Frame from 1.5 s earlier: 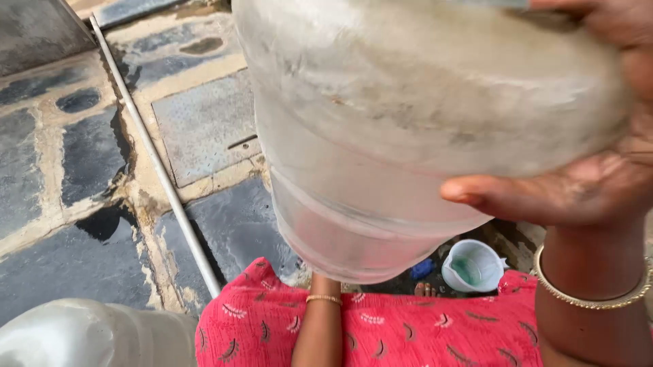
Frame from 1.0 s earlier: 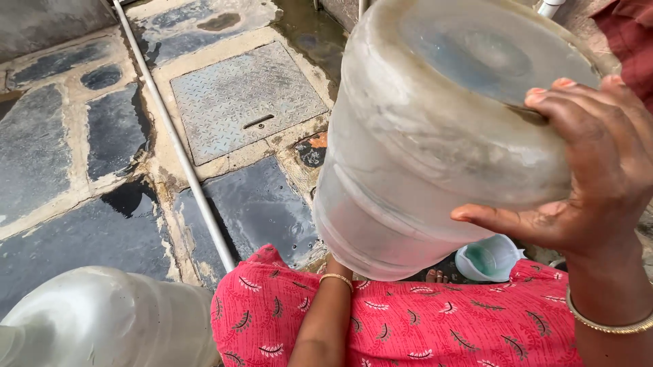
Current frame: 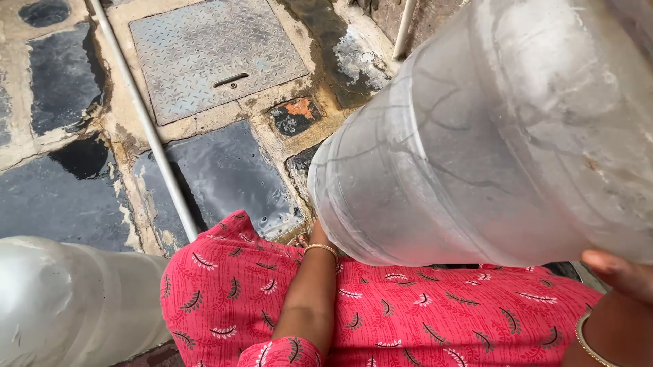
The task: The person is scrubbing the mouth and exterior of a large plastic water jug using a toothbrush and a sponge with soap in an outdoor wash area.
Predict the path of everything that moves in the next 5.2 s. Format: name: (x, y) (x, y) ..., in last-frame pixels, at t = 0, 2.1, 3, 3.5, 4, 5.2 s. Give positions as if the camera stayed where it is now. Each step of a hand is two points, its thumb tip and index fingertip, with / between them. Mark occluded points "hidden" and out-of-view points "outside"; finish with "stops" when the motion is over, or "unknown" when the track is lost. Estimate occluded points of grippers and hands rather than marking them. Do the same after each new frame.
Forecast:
large translucent plastic water jug: (474, 153) hidden hidden hidden (557, 98) (325, 120)
blue scrubbing sponge: (423, 234) (423, 234) (423, 234) (423, 234) (423, 234) (400, 199)
left hand: (327, 173)/(347, 173) (520, 193)/(535, 209) (575, 282)/(571, 275) (546, 220)/(557, 244) (348, 115)/(364, 98) (334, 70)/(325, 52)

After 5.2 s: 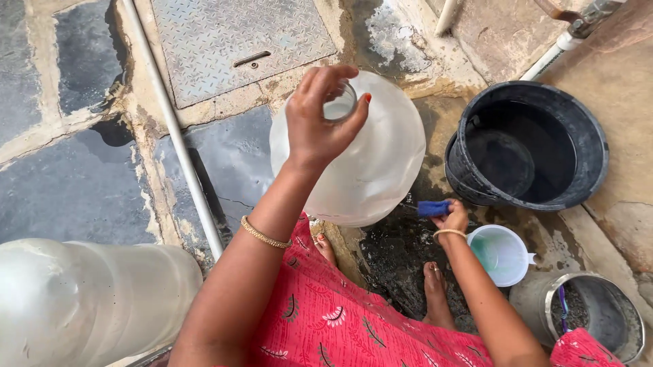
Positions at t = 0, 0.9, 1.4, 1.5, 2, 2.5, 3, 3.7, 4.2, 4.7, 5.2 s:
large translucent plastic water jug: (349, 155) (357, 190) (350, 194) (350, 194) (348, 187) (357, 170) (356, 172) (356, 190) (361, 189) (364, 186) (358, 192)
blue scrubbing sponge: (433, 209) (417, 133) (425, 149) (427, 156) (394, 173) (360, 207) (349, 204) (422, 193) (418, 161) (369, 202) (418, 173)
left hand: (362, 94)/(351, 73) (398, 135)/(388, 109) (385, 129)/(384, 119) (387, 129)/(383, 116) (389, 121)/(378, 112) (385, 103)/(378, 101) (388, 98)/(372, 92) (387, 106)/(376, 102) (400, 111)/(390, 107) (395, 108)/(384, 109) (394, 104)/(382, 104)
right hand: (454, 201)/(448, 199) (418, 114)/(418, 90) (437, 142)/(449, 118) (424, 144)/(445, 125) (377, 184)/(390, 148) (324, 245)/(337, 201) (318, 243)/(329, 203) (410, 201)/(425, 173) (396, 168)/(399, 136) (328, 228)/(338, 190) (401, 182)/(405, 151)

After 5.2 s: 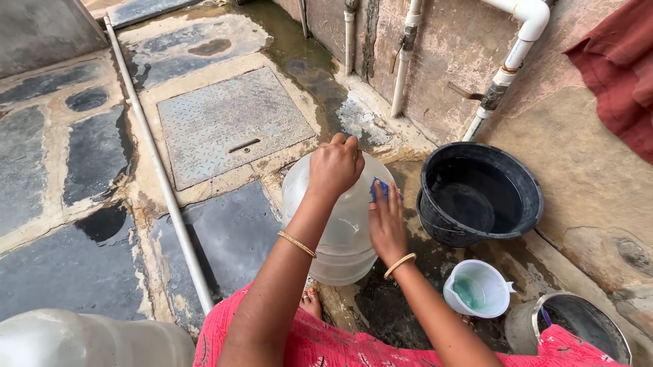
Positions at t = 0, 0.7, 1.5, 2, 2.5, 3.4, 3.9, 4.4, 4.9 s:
large translucent plastic water jug: (340, 219) (336, 219) (331, 209) (330, 218) (332, 215) (337, 213) (331, 220) (325, 213) (329, 217)
blue scrubbing sponge: (380, 191) (389, 196) (379, 203) (359, 203) (391, 215) (395, 221) (383, 215) (362, 214) (409, 249)
left hand: (359, 150)/(351, 151) (362, 144)/(349, 147) (308, 140)/(299, 142) (287, 147)/(283, 150) (283, 153)/(278, 153) (290, 145)/(287, 146) (289, 154)/(286, 152) (270, 146)/(266, 146) (268, 145)/(258, 150)
right hand: (371, 207)/(372, 185) (393, 196)/(389, 179) (373, 215)/(373, 196) (370, 201)/(356, 198) (388, 218)/(389, 204) (399, 224)/(400, 211) (388, 216)/(385, 201) (367, 222)/(378, 204) (408, 231)/(397, 236)

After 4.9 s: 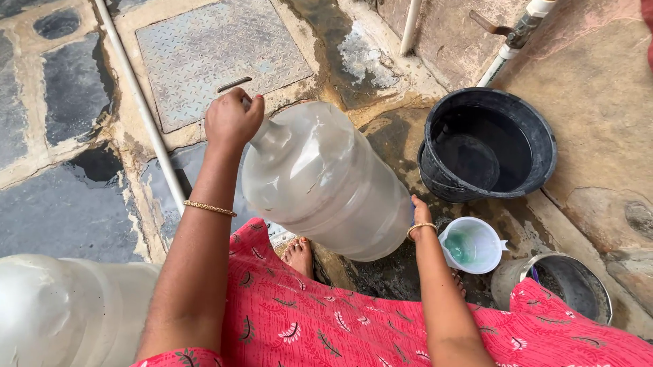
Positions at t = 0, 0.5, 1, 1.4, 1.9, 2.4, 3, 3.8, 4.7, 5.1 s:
large translucent plastic water jug: (326, 181) (328, 179) (332, 183) (329, 174) (331, 172) (332, 170) (337, 173) (343, 171) (349, 172) (342, 176)
blue scrubbing sponge: (413, 212) (342, 146) (383, 166) (420, 192) (404, 180) (364, 175) (423, 204) (398, 147) (314, 176) (362, 184)
left hand: (258, 100)/(247, 106) (258, 110)/(252, 112) (268, 113)/(260, 115) (260, 109)/(255, 109) (261, 110)/(253, 111) (267, 105)/(256, 105) (288, 118)/(261, 107) (320, 114)/(297, 96) (324, 110)/(304, 92) (310, 110)/(290, 96)
right hand: (414, 193)/(402, 198) (352, 160)/(352, 133) (381, 174)/(391, 159) (415, 192)/(417, 184) (399, 189)/(409, 175) (355, 189)/(377, 161) (431, 200)/(414, 203) (396, 161)/(403, 138) (305, 202)/(304, 170) (347, 201)/(369, 174)

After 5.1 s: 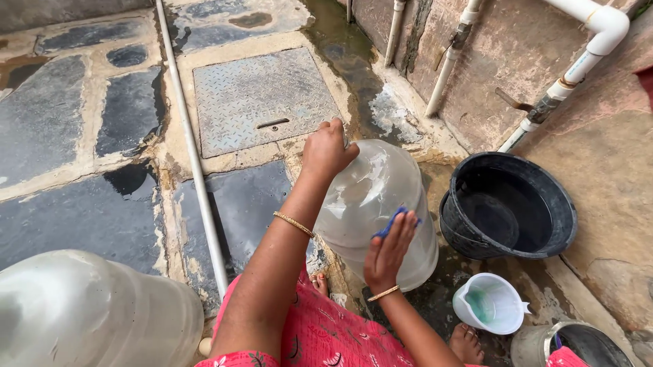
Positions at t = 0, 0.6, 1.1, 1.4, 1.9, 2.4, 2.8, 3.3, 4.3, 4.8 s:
large translucent plastic water jug: (373, 212) (366, 209) (369, 206) (373, 196) (370, 203) (369, 202) (362, 210) (364, 216) (366, 214) (358, 209)
blue scrubbing sponge: (395, 223) (380, 217) (410, 205) (397, 249) (422, 205) (413, 195) (426, 273) (375, 190) (410, 217) (423, 227)
left hand: (352, 147)/(335, 132) (346, 148)/(333, 133) (347, 148)/(332, 133) (337, 143)/(322, 129) (330, 149)/(315, 136) (333, 147)/(319, 132) (325, 140)/(310, 130) (323, 150)/(302, 140) (322, 144)/(315, 139) (315, 143)/(306, 137)
right hand: (378, 237)/(402, 214) (359, 236)/(371, 209) (415, 222)/(422, 198) (379, 264)/(406, 240) (426, 214)/(426, 199) (414, 210)/(419, 189) (450, 254)/(414, 256) (363, 210)/(372, 178) (438, 242)/(446, 242) (423, 229)/(433, 223)

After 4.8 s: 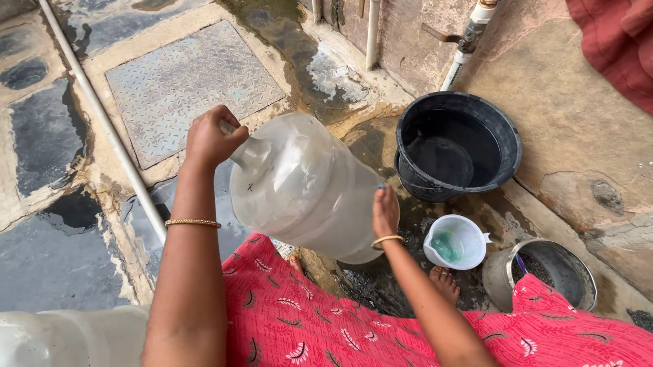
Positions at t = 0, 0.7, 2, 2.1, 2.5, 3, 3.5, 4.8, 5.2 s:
large translucent plastic water jug: (309, 188) (329, 195) (327, 192) (328, 189) (325, 193) (318, 185) (313, 180) (317, 176) (315, 173)
blue scrubbing sponge: (382, 188) (325, 191) (301, 211) (289, 200) (325, 189) (353, 160) (358, 166) (358, 194) (373, 211)
left hand: (246, 131)/(234, 127) (285, 128)/(279, 123) (271, 127)/(265, 124) (275, 125)/(268, 124) (274, 131)/(271, 130) (253, 134)/(248, 135) (241, 138)/(238, 138) (246, 122)/(243, 122) (241, 127)/(238, 126)
right hand: (380, 190)/(391, 181) (314, 216)/(308, 183) (286, 239)/(282, 209) (276, 234)/(271, 202) (309, 220)/(326, 178) (348, 177)/(361, 150) (354, 177)/(363, 156) (348, 206)/(374, 186) (351, 217)/(380, 206)

